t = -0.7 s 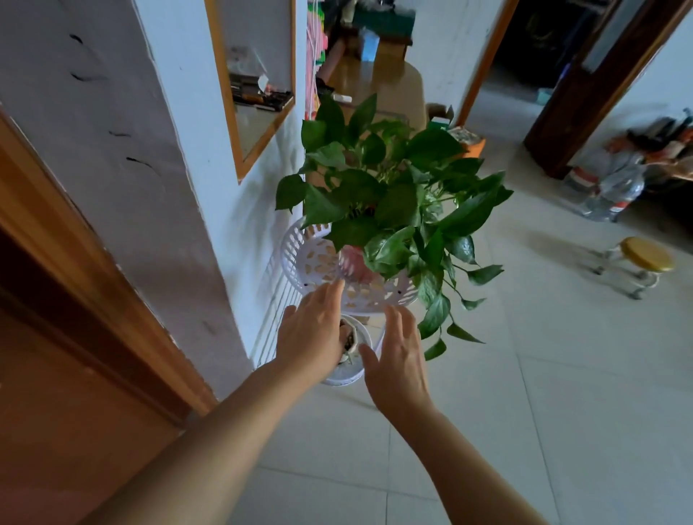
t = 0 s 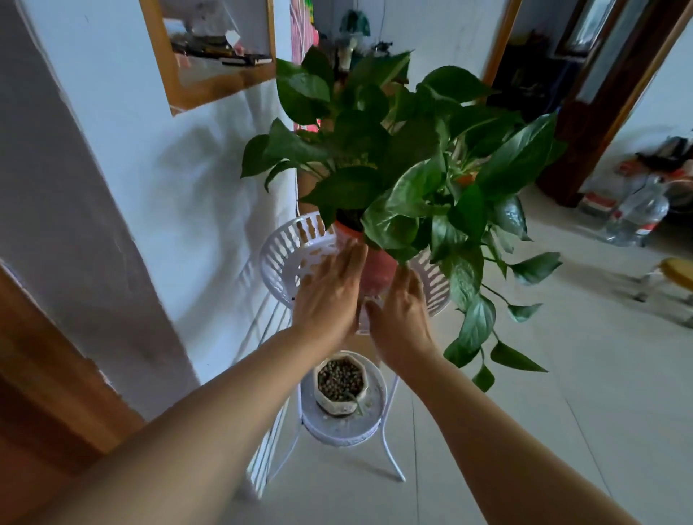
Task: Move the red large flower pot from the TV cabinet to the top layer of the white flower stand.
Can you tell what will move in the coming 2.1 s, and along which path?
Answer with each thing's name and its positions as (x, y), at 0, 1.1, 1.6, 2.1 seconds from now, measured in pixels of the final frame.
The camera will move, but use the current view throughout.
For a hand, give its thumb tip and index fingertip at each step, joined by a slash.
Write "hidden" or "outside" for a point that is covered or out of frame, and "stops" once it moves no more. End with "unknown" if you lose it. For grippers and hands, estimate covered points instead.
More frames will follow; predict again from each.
red flower pot with leafy green plant: (371, 258) (379, 236) (390, 239) (388, 237)
left hand: (353, 287)/(361, 234) (363, 261)/(367, 217) (387, 245)/(377, 225) (375, 262)/(385, 222)
right hand: (365, 298)/(403, 254) (362, 272)/(390, 227) unknown

